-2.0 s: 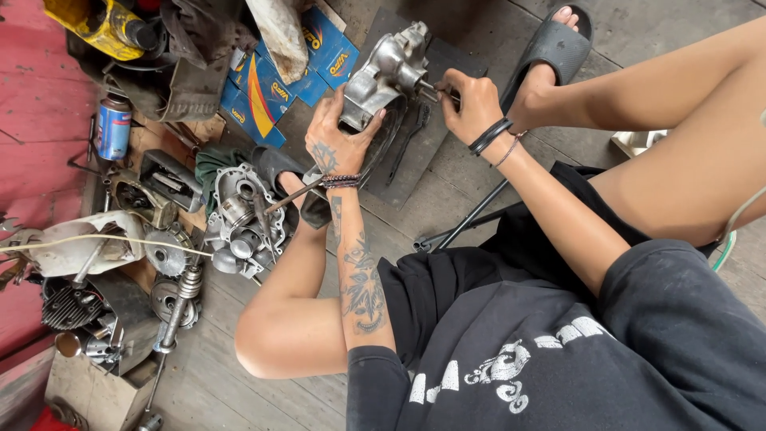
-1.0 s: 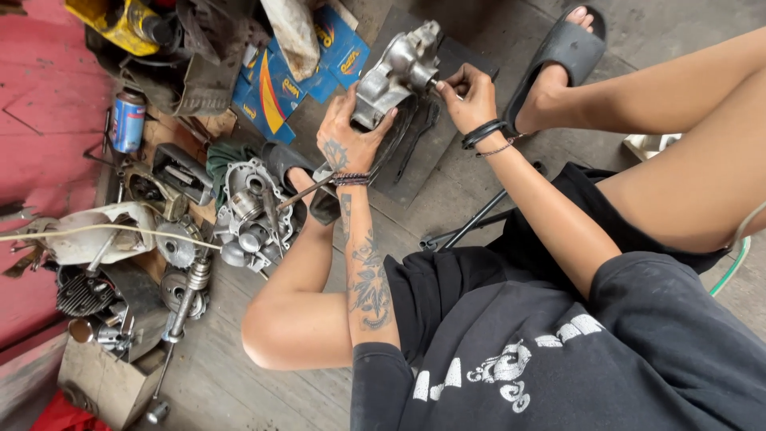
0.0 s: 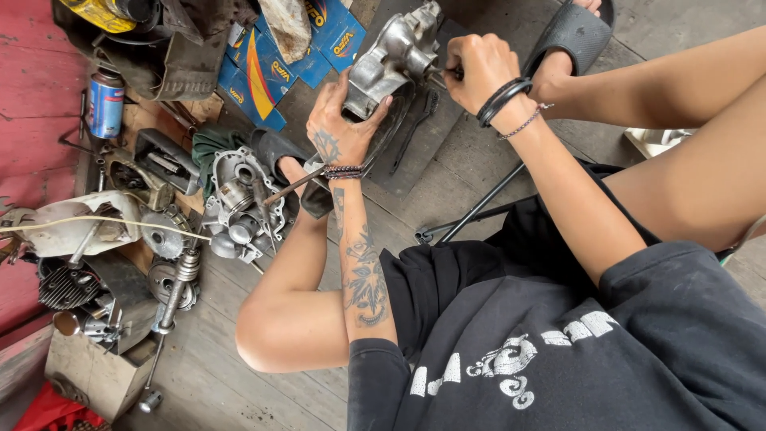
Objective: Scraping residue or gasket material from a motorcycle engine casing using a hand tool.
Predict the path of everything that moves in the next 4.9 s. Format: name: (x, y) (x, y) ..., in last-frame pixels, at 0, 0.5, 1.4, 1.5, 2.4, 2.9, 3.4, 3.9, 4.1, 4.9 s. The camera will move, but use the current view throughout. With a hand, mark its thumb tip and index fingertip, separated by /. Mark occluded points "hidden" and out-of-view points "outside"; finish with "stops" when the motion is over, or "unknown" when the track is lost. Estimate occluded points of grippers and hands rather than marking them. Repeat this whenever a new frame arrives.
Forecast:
thin metal scraper tool: (448, 72) (443, 79) (434, 83) (433, 86) (459, 66) (457, 77) (452, 84) stops
right hand: (458, 69)/(454, 72) (439, 83)/(448, 93) (437, 80)/(444, 85) (435, 82)/(432, 87) (458, 66)/(457, 68) (456, 72)/(458, 80) (448, 82)/(452, 88) stops

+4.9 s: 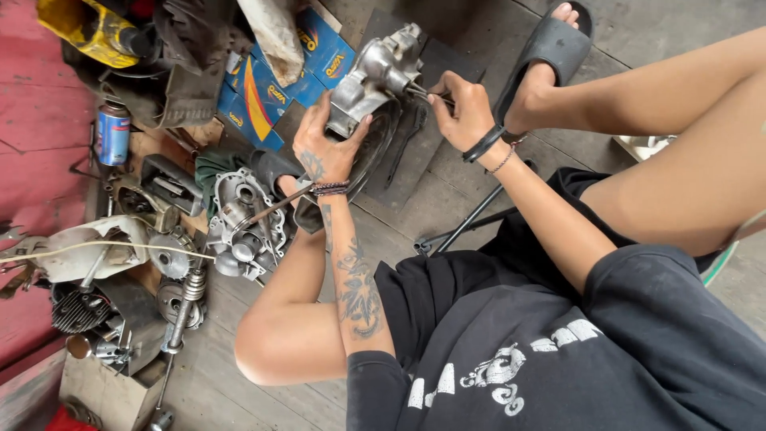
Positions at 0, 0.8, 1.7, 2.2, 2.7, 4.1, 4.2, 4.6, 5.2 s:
thin metal scraper tool: (436, 97) (423, 95) (421, 94) (452, 109) (446, 92) (421, 87) (420, 87) (420, 88) (436, 110)
right hand: (431, 93)/(439, 102) (414, 89)/(419, 95) (415, 91)/(420, 100) (454, 107)/(459, 115) (449, 91)/(443, 87) (425, 89)/(430, 94) (423, 90)/(429, 93) (423, 90)/(425, 93) (442, 110)/(449, 125)

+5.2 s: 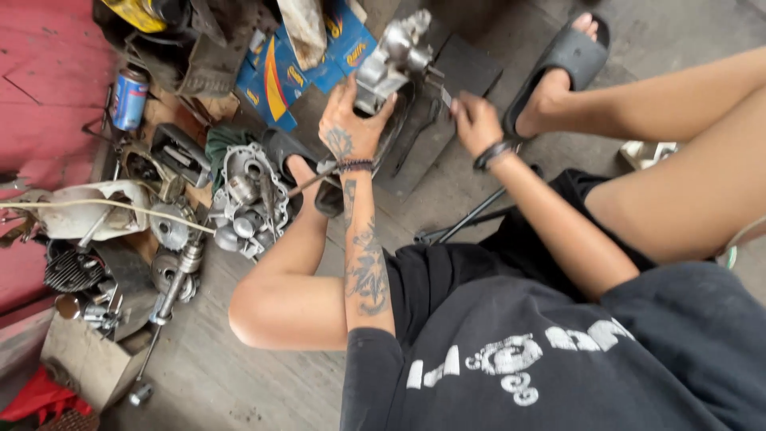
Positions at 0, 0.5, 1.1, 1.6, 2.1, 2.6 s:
thin metal scraper tool: (450, 102) (436, 117) (423, 131) (404, 139) hidden hidden
long black wrench: (418, 135) (418, 135) (418, 135) (418, 135) (414, 131) (439, 139)
right hand: (456, 103)/(461, 118) (450, 122)/(454, 130) (418, 133)/(429, 142) (400, 130)/(398, 146) (417, 136)/(417, 133) (447, 142)/(450, 133)

